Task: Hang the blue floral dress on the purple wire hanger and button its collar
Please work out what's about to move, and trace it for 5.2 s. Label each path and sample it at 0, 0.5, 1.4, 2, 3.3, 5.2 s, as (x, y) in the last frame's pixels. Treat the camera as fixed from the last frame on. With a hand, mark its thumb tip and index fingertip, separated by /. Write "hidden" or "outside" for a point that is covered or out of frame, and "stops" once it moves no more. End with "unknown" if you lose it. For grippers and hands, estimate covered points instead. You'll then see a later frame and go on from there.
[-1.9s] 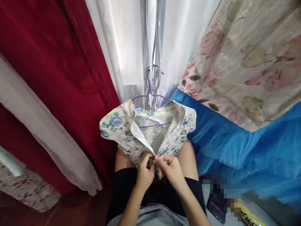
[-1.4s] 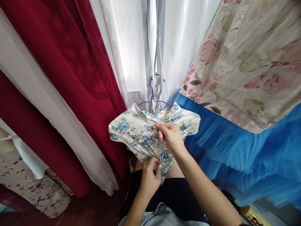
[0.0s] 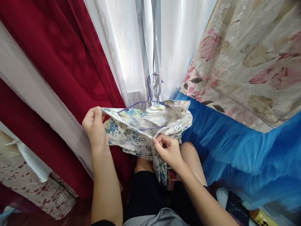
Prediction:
blue floral dress: (147, 137) (164, 155) (193, 183) (165, 151) (160, 139) (159, 149)
purple wire hanger: (150, 105) (150, 105) (150, 105) (150, 105) (150, 105) (163, 108)
left hand: (101, 106)/(103, 111) (138, 142)/(138, 145) (181, 181)/(176, 176) (147, 160)/(142, 162) (131, 108)/(129, 110) unknown
right hand: (154, 141)/(158, 149) (179, 150)/(177, 156) (203, 174)/(203, 167) (172, 107)/(171, 107) (193, 107)/(191, 109) (207, 135)/(211, 116)

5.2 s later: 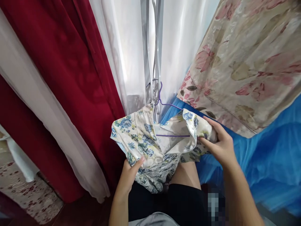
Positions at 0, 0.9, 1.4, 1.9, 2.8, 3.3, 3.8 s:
blue floral dress: (155, 151) (153, 149) (162, 141) (154, 137) (164, 143) (161, 135) (165, 147)
purple wire hanger: (161, 112) (164, 106) stops
right hand: (199, 138)/(203, 121) (167, 155)/(166, 165) (163, 154)/(164, 164) (171, 148)/(167, 156) (165, 121)/(163, 129) (163, 132)/(165, 139) (180, 148)/(181, 154)

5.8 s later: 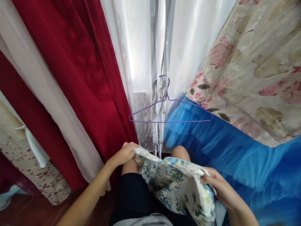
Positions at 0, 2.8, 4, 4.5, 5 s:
blue floral dress: (176, 183) (165, 145) hidden hidden (146, 154)
purple wire hanger: (168, 109) (168, 109) hidden hidden (153, 106)
left hand: (134, 148)/(141, 149) (123, 131)/(129, 123) unknown
right hand: (197, 177)/(196, 177) (230, 124)/(205, 124) unknown

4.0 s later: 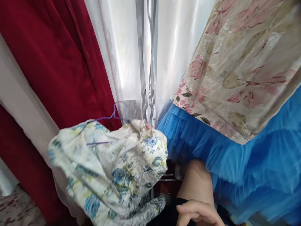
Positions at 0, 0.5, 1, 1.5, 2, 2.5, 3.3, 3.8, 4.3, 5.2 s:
blue floral dress: hidden hidden (140, 164) (144, 162) (149, 151) (148, 145) (147, 149) (144, 149) (155, 147) (171, 197)

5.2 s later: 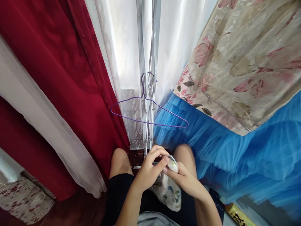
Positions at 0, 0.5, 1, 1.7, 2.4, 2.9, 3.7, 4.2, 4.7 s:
blue floral dress: (167, 183) (178, 185) (164, 147) (149, 139) (147, 137) (147, 140) (142, 152) (101, 179) (150, 137)
purple wire hanger: (146, 110) (146, 110) (146, 110) (146, 110) (146, 110) (146, 110) (102, 101) (111, 132) (167, 98)
right hand: (162, 170)/(164, 175) (182, 170)/(192, 170) (169, 109)/(170, 109) (164, 108)/(162, 111) (162, 111)/(158, 112) (164, 109)/(163, 112) (159, 132)/(150, 139) (155, 147)/(151, 118) (186, 126)/(191, 106)

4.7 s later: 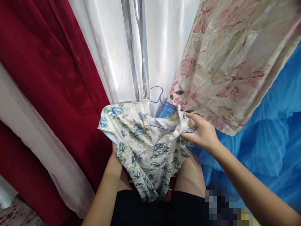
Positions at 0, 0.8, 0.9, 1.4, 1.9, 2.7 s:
blue floral dress: (148, 146) (147, 154) (145, 154) (148, 150) (154, 146) (155, 147)
purple wire hanger: (160, 109) (149, 115) stops
left hand: (121, 128)/(132, 120) (141, 170)/(139, 163) (145, 172)/(143, 165) (128, 169)/(120, 166) (162, 168)/(161, 171) (148, 141)/(149, 134)
right hand: (181, 132)/(183, 113) (176, 162)/(175, 164) (160, 165)/(161, 169) (161, 162)/(164, 171) (162, 166)/(163, 174) (155, 128)/(155, 134)

